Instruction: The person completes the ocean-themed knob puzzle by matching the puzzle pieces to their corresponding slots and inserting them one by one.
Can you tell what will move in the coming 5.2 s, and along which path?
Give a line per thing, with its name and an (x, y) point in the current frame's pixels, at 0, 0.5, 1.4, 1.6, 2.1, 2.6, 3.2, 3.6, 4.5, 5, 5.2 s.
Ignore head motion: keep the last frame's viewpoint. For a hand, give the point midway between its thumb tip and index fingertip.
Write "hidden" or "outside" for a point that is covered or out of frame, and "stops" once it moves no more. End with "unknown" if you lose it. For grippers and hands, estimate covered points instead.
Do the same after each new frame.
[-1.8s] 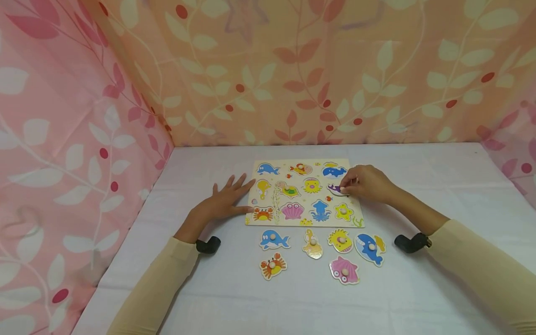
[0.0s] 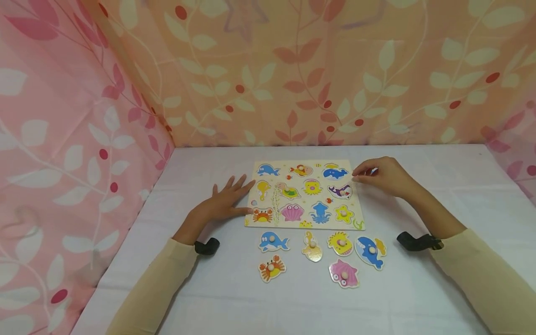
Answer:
blue squid puzzle piece: (365, 172) (362, 172) (363, 173) (364, 173) (366, 174) (373, 173) (379, 182) (378, 182) (375, 183) (369, 179) (364, 180)
right hand: (354, 178) (364, 172) (366, 173) (368, 175) (370, 174) (376, 172) (381, 183) (383, 185) (380, 183) (372, 178) (366, 179)

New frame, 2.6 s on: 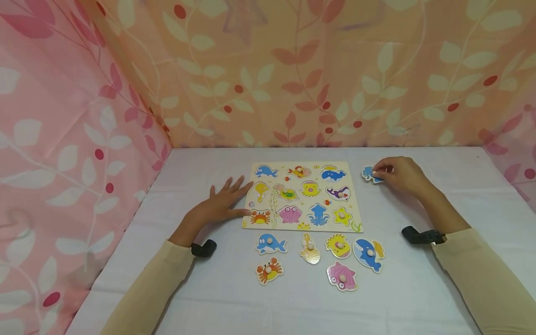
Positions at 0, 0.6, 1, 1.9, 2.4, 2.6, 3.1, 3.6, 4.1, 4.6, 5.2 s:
blue squid puzzle piece: (371, 175) (377, 184) (376, 184) (373, 185) (368, 181) (363, 182) (346, 189) (335, 198) (325, 209) (320, 214) (319, 215)
right hand: (374, 174) (379, 185) (381, 187) (378, 185) (370, 180) (364, 181) (348, 188) (335, 199) (326, 208) (320, 216) (316, 217)

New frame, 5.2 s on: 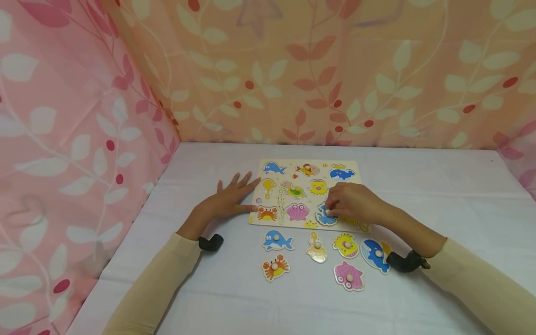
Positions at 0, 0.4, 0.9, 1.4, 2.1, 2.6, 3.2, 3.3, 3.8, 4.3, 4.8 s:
right hand: (324, 216) (322, 215) (322, 215) (330, 211) (360, 230) (373, 257) (376, 261) (376, 261) (378, 257) stops

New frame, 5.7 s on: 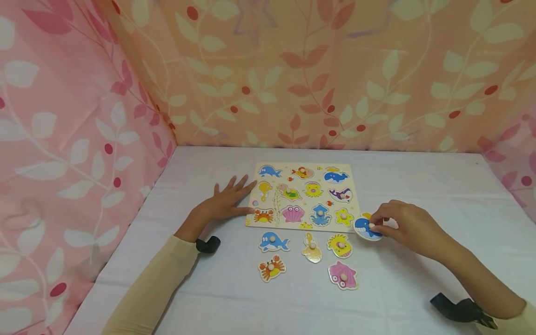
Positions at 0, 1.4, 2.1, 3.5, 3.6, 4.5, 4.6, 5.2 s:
blue whale puzzle piece with yellow spout: (368, 228) (347, 184) (336, 174) stops
right hand: (372, 231) (350, 185) (338, 175) stops

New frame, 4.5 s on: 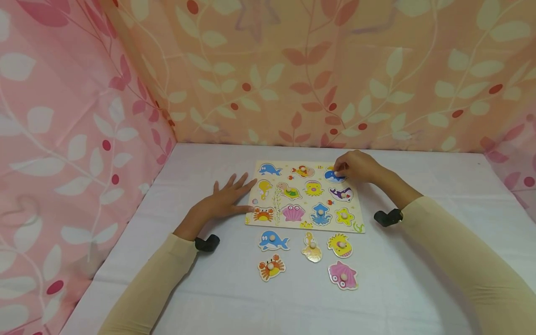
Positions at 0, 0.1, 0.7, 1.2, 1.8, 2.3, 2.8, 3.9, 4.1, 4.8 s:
right hand: (335, 175) (335, 175) (335, 175) (342, 174) (346, 193) (349, 206) (345, 215) (340, 239) (340, 245) (340, 248)

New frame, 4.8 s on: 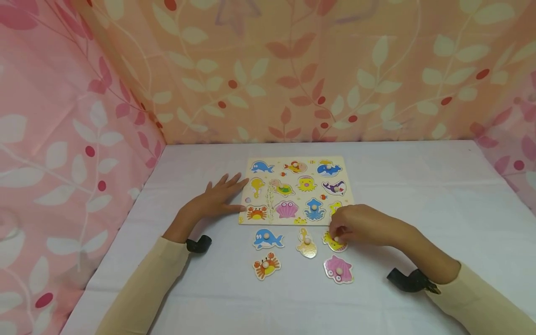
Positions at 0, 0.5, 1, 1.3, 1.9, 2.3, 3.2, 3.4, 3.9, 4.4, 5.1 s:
yellow pufferfish puzzle piece: (335, 240) (338, 242) (338, 242) (337, 241) (333, 234) (333, 234) (329, 208) (331, 199) (321, 187) (309, 182) (306, 184)
right hand: (334, 244) (338, 246) (338, 245) (337, 245) (332, 238) (331, 239) (329, 209) (330, 200) (320, 187) (309, 182) (304, 184)

